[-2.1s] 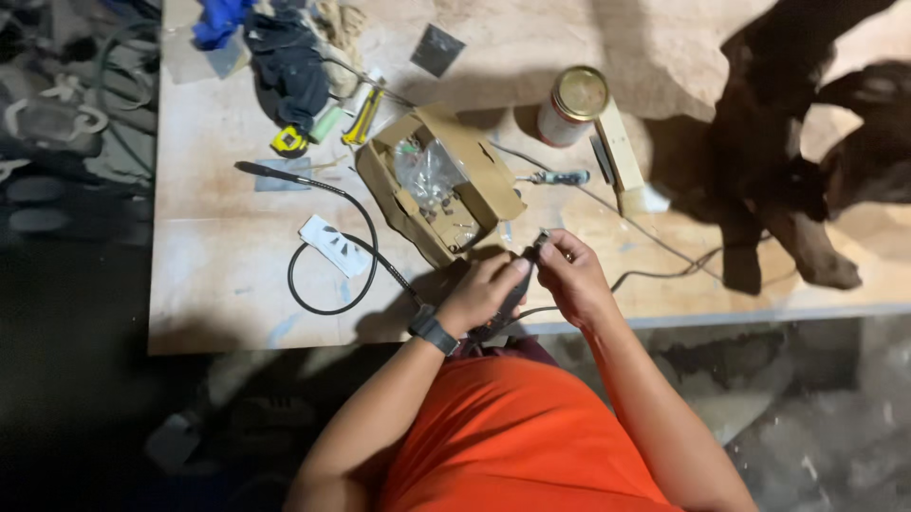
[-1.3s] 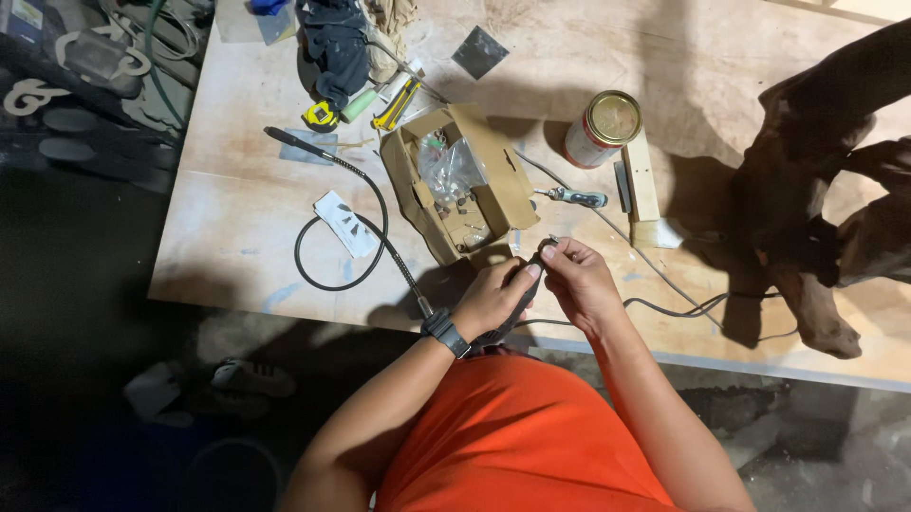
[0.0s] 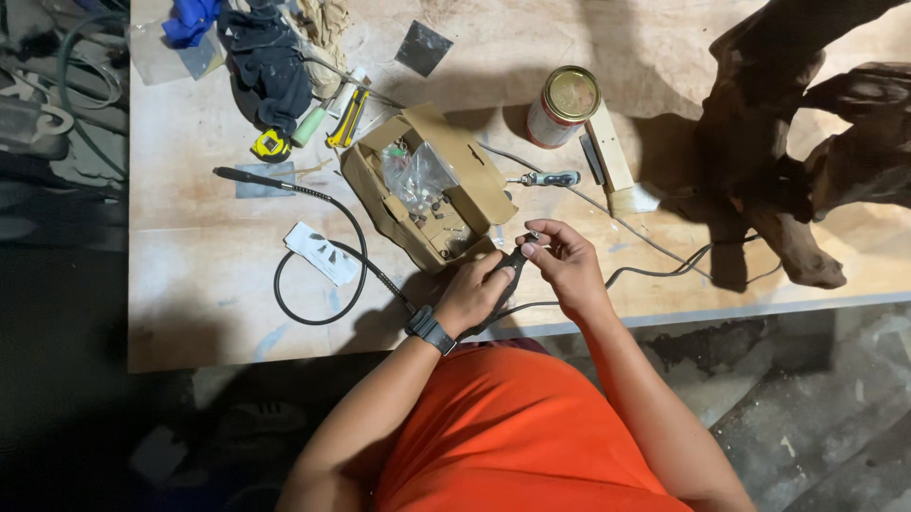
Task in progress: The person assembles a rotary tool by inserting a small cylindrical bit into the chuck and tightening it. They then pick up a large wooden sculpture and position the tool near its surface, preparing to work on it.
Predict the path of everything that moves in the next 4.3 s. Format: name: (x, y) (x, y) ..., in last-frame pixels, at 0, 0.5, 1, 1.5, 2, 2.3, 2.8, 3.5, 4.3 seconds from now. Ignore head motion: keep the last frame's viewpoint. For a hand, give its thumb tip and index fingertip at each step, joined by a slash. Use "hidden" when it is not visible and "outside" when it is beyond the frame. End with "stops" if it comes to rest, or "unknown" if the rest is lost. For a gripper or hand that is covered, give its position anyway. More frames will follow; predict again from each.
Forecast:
black rotary tool: (501, 284) (496, 296) (493, 299) (488, 303) (489, 303) (488, 301) (474, 307) (436, 322) (429, 297)
small sanding drum bit: (530, 239) (531, 238) (530, 241) (525, 244) (527, 241) (526, 235) (573, 189) (465, 232) hidden
left hand: (518, 282)/(507, 285) (518, 273)/(514, 287) (513, 261)/(509, 288) (512, 268)/(504, 293) (513, 272)/(503, 296) (511, 267)/(503, 292) (493, 280)/(491, 303) (433, 292)/(450, 304) (434, 289)/(426, 270)
right hand: (524, 247)/(531, 224) (528, 247)/(529, 224) (527, 248)/(529, 222) (524, 252)/(530, 230) (533, 244)/(536, 227) (528, 238)/(533, 222) (572, 186)/(572, 182) (469, 237)/(467, 224) (451, 229)/(453, 214)

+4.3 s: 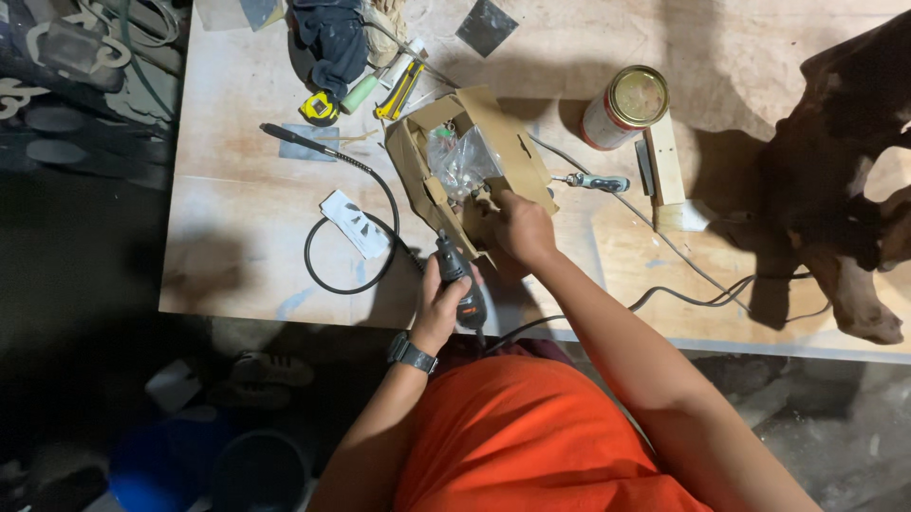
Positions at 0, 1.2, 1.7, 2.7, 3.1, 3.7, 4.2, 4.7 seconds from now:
black rotary tool: (461, 284) (581, 263) (579, 260) (574, 252) stops
small sanding drum bit: hidden hidden hidden (494, 243) (493, 257) (476, 244) hidden hidden
left hand: (467, 278)/(462, 257) (474, 204)/(480, 203) (478, 188)/(476, 196) (483, 248)/(487, 243) (488, 252)/(495, 260) (462, 237)/(471, 242) (433, 240)/(424, 236) (461, 179)/(447, 140)
right hand: (490, 217)/(495, 202) (567, 279)/(594, 265) (567, 283)/(596, 266) (513, 245)/(500, 236) (496, 253)/(492, 248) (487, 229)/(486, 230) (478, 162)/(482, 152) (485, 169)/(482, 146)

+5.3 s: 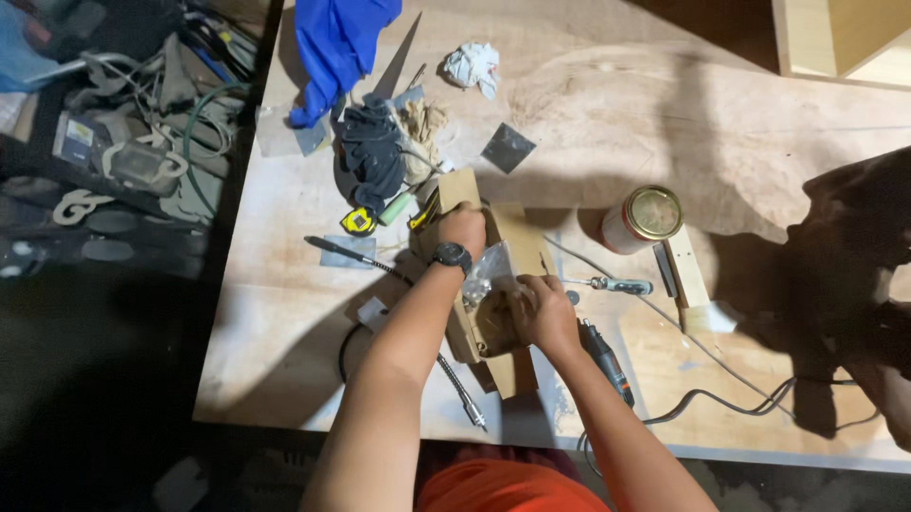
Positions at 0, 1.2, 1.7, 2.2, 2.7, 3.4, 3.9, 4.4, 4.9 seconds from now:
small sanding drum bit: hidden hidden hidden hidden hidden (548, 328) (616, 373) (692, 423) (686, 413)
left hand: (474, 222)/(474, 230) (471, 220)/(472, 226) (475, 225)/(472, 237) (472, 230)/(471, 241) (473, 229)/(474, 232) (542, 332)/(537, 320) (597, 354)/(607, 353) (683, 413)/(699, 395) (679, 407)/(681, 393)
right hand: (515, 295)/(516, 279) (518, 307)/(518, 297) (524, 309)/(524, 300) (512, 304)/(509, 296) (515, 305)/(513, 295) (558, 344)/(557, 313) (653, 382)/(643, 388) (712, 437)/(713, 418) (689, 420)/(693, 399)

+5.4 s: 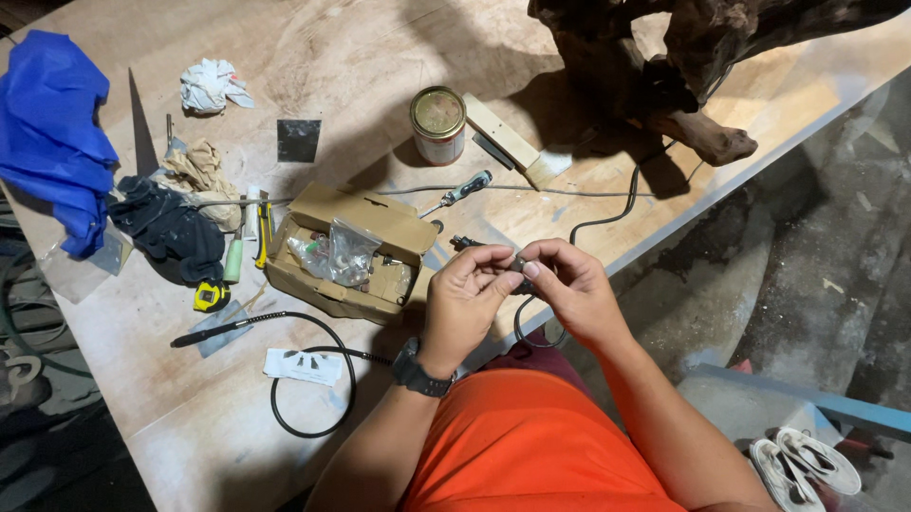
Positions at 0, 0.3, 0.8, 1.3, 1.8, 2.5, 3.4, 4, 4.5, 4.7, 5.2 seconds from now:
small sanding drum bit: (517, 263) (506, 263) (498, 263) (495, 280) (493, 276) (478, 284) (458, 306) (474, 297) (514, 301) (545, 310) (634, 351)
left hand: (521, 273)/(511, 250) (480, 248)/(495, 241) (494, 265)/(500, 255) (490, 277)/(493, 272) (490, 275)/(490, 269) (468, 280)/(475, 278) (443, 291)/(447, 328) (463, 277)/(461, 326) (514, 293)/(487, 321) (550, 303)/(527, 325) (630, 341)/(621, 355)
right hand: (523, 265)/(515, 254) (520, 266)/(518, 242) (532, 262)/(522, 222) (521, 269)/(529, 252) (518, 272)/(525, 263) (506, 286)/(500, 284) (491, 302)/(479, 306) (499, 293)/(495, 286) (520, 303)/(519, 302) (550, 310)/(551, 309) (645, 360)/(640, 359)

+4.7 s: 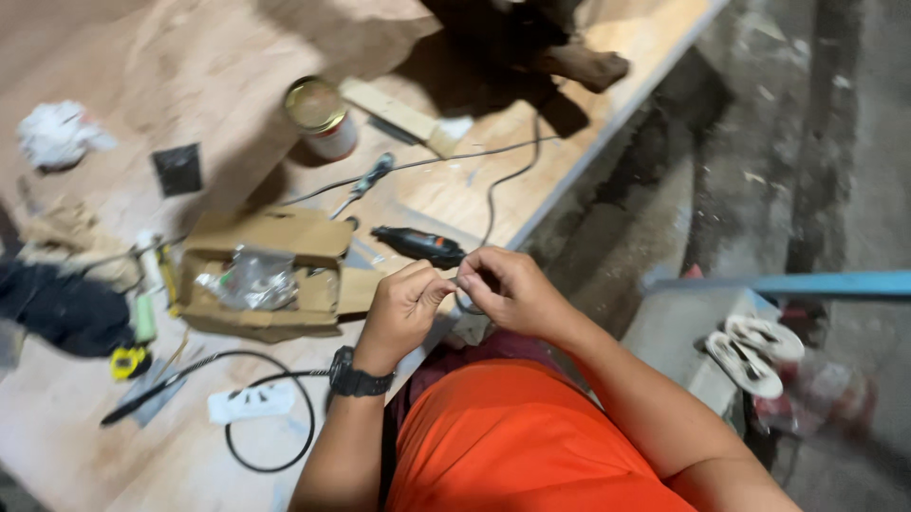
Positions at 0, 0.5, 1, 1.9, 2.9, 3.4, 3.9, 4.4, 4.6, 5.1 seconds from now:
small sanding drum bit: (455, 283) (554, 298) (529, 327) (409, 352) (432, 342) (448, 355) (423, 361) (386, 359) (366, 349) (346, 342)
left hand: (453, 276)/(442, 303) (546, 289)/(543, 305) (519, 310)/(509, 334) (399, 346)/(407, 346) (424, 333)/(422, 344) (441, 349)/(444, 349) (419, 339)/(408, 375) (384, 329)/(389, 366) (365, 321)/(378, 342) (337, 338)/(353, 337)
right hand: (462, 282)/(464, 280) (567, 303)/(562, 304) (542, 335)/(541, 337) (414, 358)/(420, 350) (445, 351)/(447, 355) (457, 364)/(458, 369) (434, 369)/(437, 368) (410, 368)/(416, 362) (427, 335)/(431, 330) (408, 314)/(419, 309)

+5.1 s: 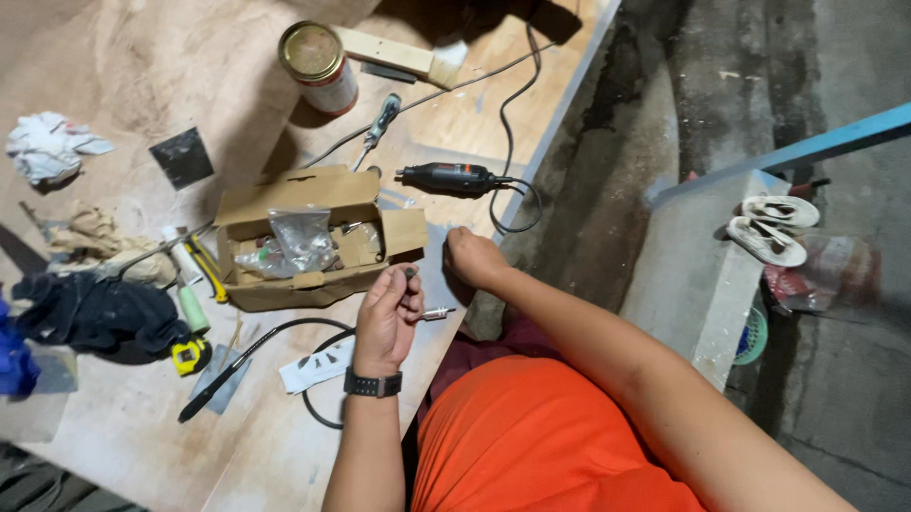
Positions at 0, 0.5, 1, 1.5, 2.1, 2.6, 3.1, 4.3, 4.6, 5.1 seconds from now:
small sanding drum bit: (408, 273) (406, 260) (415, 252) (457, 236) (546, 230) (554, 237) (547, 246) (549, 243) (573, 241) (583, 243)
left hand: (399, 270)/(413, 268) (395, 258)/(410, 256) (403, 250)/(419, 247) (447, 232)/(462, 232) (536, 227)/(544, 228) (533, 242)/(537, 231) (533, 248)/(537, 237) (540, 239)/(538, 232) (566, 231)/(566, 221) (572, 229)/(573, 224)
right hand: (447, 253)/(456, 246) (459, 239)/(458, 236) (471, 237)/(460, 235) (464, 262)/(461, 248) (579, 245)/(587, 227) (581, 241)/(578, 224) (565, 253)/(565, 236) (553, 253)/(554, 230) (582, 250)/(579, 230) (583, 251)/(587, 234)

